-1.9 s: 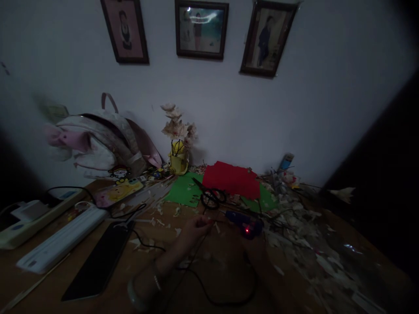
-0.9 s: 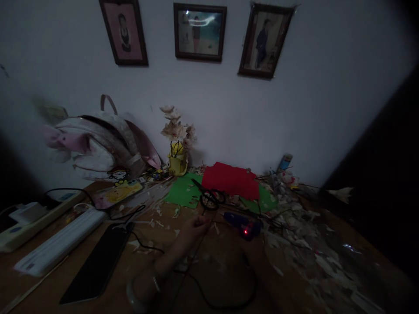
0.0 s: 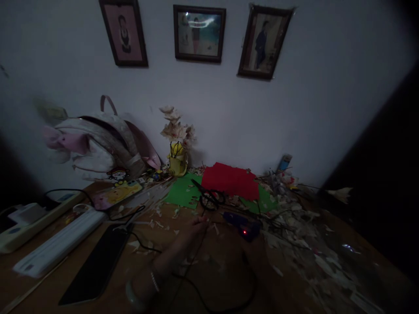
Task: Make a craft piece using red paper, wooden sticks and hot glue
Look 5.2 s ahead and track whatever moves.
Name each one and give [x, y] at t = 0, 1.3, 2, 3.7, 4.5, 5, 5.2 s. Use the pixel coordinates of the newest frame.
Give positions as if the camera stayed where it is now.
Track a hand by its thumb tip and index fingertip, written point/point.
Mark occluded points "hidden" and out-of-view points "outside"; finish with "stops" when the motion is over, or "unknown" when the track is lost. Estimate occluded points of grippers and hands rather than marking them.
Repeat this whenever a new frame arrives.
blue hot glue gun: [243, 225] [244, 226] [240, 228] [220, 227] [219, 226] stops
thin wooden stick with red paper tip: [191, 256] [192, 257] [191, 255] [186, 249] [177, 236] [156, 221] [164, 235]
left hand: [210, 222]/[206, 224] [211, 225]/[205, 226] [210, 224]/[203, 225] [198, 211]/[192, 212] [196, 197]/[188, 200] [187, 185]/[179, 186] [192, 210]/[188, 214]
right hand: [236, 231]/[239, 227] [237, 230]/[239, 228] [234, 231]/[236, 231] [236, 253]/[235, 235] [231, 255]/[233, 248] [226, 249]/[224, 227] [218, 253]/[214, 241]

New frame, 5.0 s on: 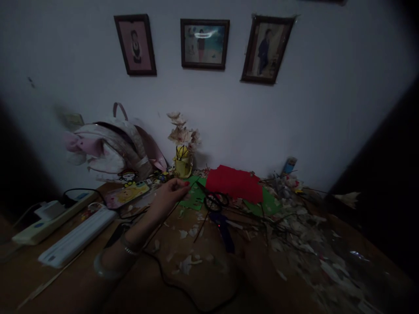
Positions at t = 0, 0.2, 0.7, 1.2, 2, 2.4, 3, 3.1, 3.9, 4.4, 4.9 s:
thin wooden stick with red paper tip: [164, 220] [171, 234] [190, 237] [198, 222] [194, 231] [192, 230] [193, 230] [193, 231] [192, 233] stops
left hand: [192, 187]/[185, 188] [197, 211]/[193, 215] [207, 245]/[210, 244] [202, 224]/[208, 223] [198, 237]/[209, 234] [195, 235]/[206, 233] [195, 236]/[206, 233] [195, 236]/[206, 234] [199, 236]/[208, 236] stops
right hand: [230, 250]/[228, 229] [222, 253]/[218, 242] [218, 247]/[212, 241] [246, 226]/[243, 223] [231, 236]/[228, 235] [230, 238]/[227, 234] [231, 238]/[227, 236] [231, 239]/[227, 237] [231, 240]/[229, 238] [229, 243]/[227, 242] [227, 244]/[227, 245]

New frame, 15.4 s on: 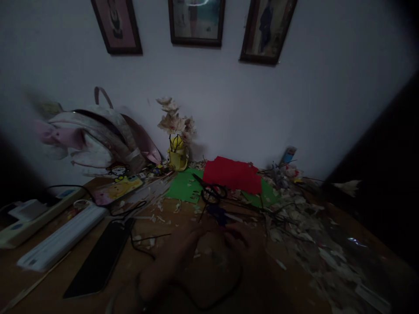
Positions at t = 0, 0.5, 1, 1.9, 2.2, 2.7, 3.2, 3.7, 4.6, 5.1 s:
left hand: [195, 237]/[208, 232] [196, 240]/[206, 235] [199, 244]/[208, 237] [196, 242]/[206, 237] stops

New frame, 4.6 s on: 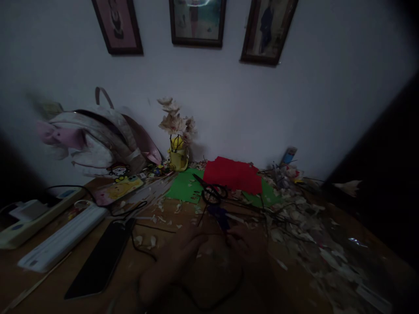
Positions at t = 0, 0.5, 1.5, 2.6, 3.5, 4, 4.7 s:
thin wooden stick with red paper tip: [186, 233] [185, 234] [185, 234] [186, 234] [185, 233] [185, 232] [182, 224]
left hand: [198, 242]/[207, 237] [196, 241]/[206, 237] [198, 241]/[206, 239] [199, 242]/[207, 239] [198, 244]/[206, 240] [197, 244]/[205, 240] [188, 220]/[196, 224]
right hand: [230, 235]/[226, 233] [230, 238]/[226, 235] [228, 238]/[222, 233] [229, 236]/[223, 233] [226, 239]/[220, 234] [228, 237]/[225, 231] [221, 240]/[218, 238]

